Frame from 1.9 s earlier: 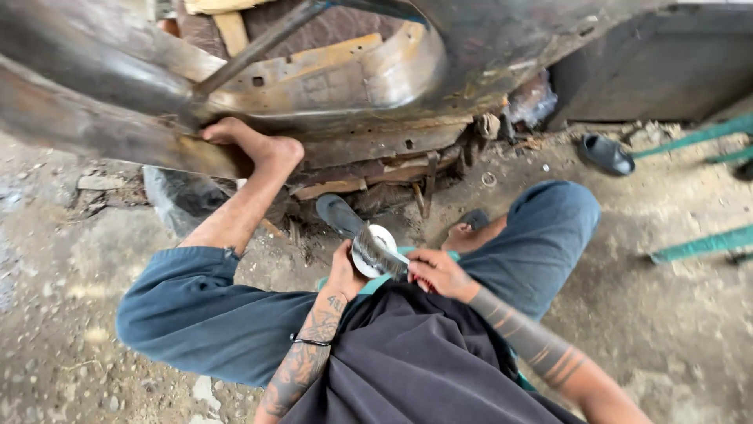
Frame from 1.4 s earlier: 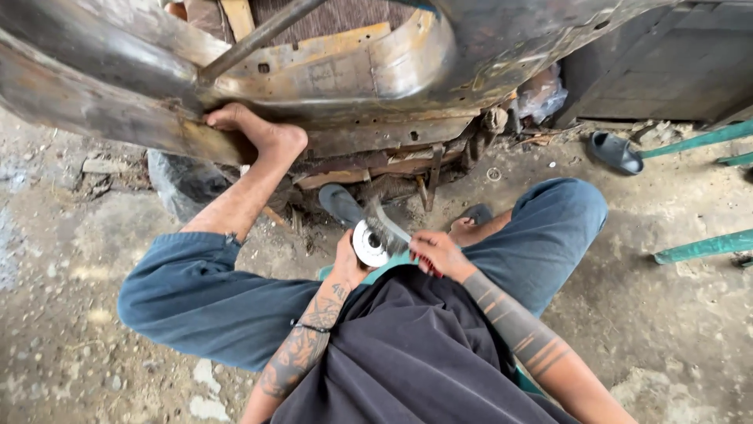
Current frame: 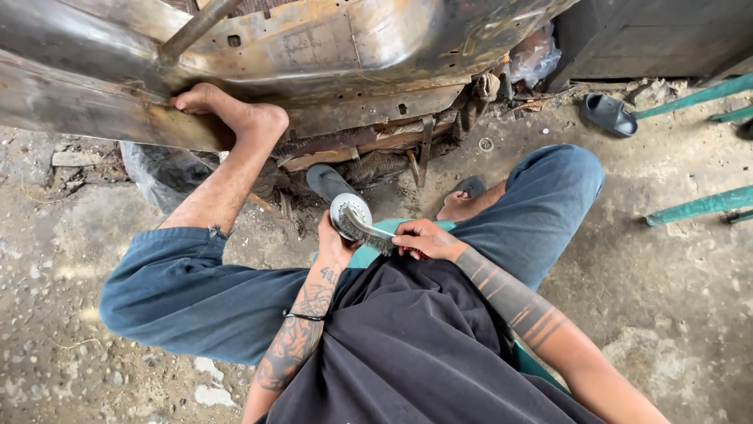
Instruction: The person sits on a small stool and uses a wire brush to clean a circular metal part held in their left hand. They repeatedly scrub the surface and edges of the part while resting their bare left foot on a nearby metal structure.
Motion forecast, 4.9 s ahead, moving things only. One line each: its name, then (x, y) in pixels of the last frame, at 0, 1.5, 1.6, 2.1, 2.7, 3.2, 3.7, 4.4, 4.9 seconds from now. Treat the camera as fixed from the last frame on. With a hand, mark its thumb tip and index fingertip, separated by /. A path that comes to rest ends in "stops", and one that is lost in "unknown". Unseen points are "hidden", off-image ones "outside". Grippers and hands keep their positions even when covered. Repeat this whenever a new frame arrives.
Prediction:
wire brush with red handle: (384, 237) (386, 225) (390, 216) stops

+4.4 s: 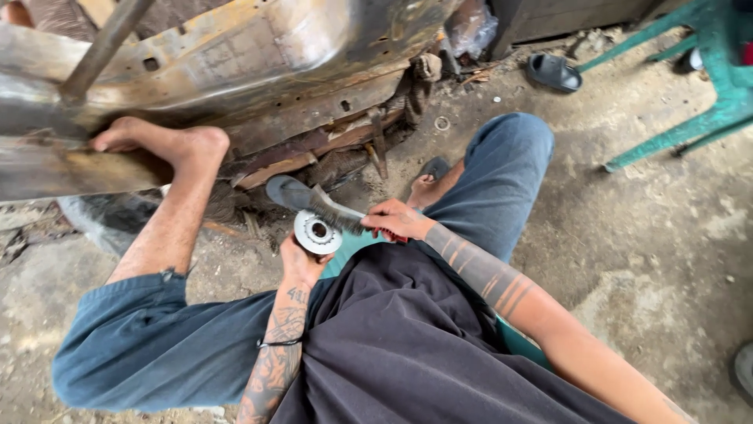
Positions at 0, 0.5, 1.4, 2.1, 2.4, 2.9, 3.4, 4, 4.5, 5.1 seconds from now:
wire brush with red handle: (356, 219) (355, 221) (356, 218) (354, 225) (351, 240) (354, 223) (357, 214) (357, 224) (358, 231) (354, 218)

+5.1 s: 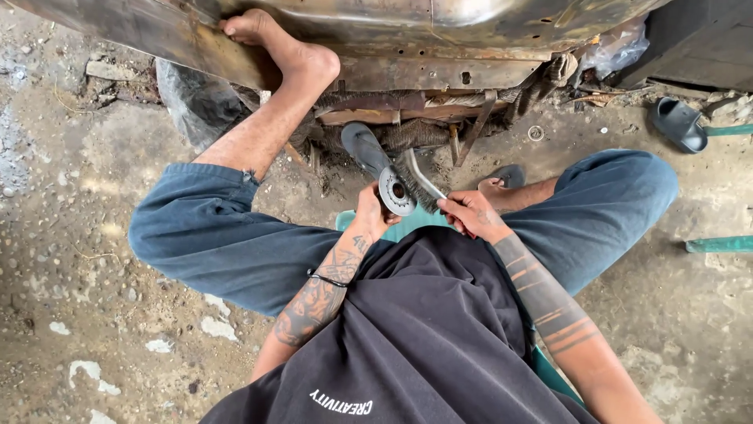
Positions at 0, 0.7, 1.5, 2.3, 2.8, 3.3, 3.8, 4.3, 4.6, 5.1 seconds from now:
round silver metal part: (397, 192) (395, 189) (403, 178) (400, 177) (404, 182) (402, 182) (400, 182) (400, 187) (402, 186) (406, 190)
wire brush with red handle: (434, 193) (441, 186) (441, 189) (447, 184) (439, 192) (439, 193) (437, 198) (436, 199) (436, 197) (440, 190)
left hand: (385, 180)/(389, 194) (382, 174)/(386, 186) (399, 183)/(397, 163) (387, 176)/(394, 168) (388, 177)/(395, 176) (385, 179)/(394, 171) (382, 178)/(393, 173) (383, 181)/(393, 172) (385, 179)/(393, 176) (394, 180)/(400, 177)
right hand: (437, 204)/(446, 220) (445, 194)/(450, 211) (448, 199)/(446, 211) (455, 190)/(453, 210) (449, 195)/(449, 212) stops

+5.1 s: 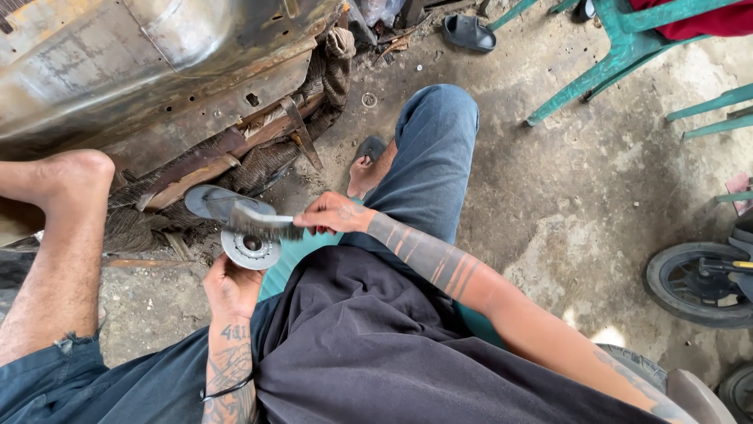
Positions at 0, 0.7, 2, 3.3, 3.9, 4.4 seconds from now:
left hand: (231, 243)/(236, 237) (230, 248)/(230, 227) (225, 242)/(231, 234) (234, 243)/(240, 236) (221, 241)/(231, 240) (216, 242)/(232, 242)

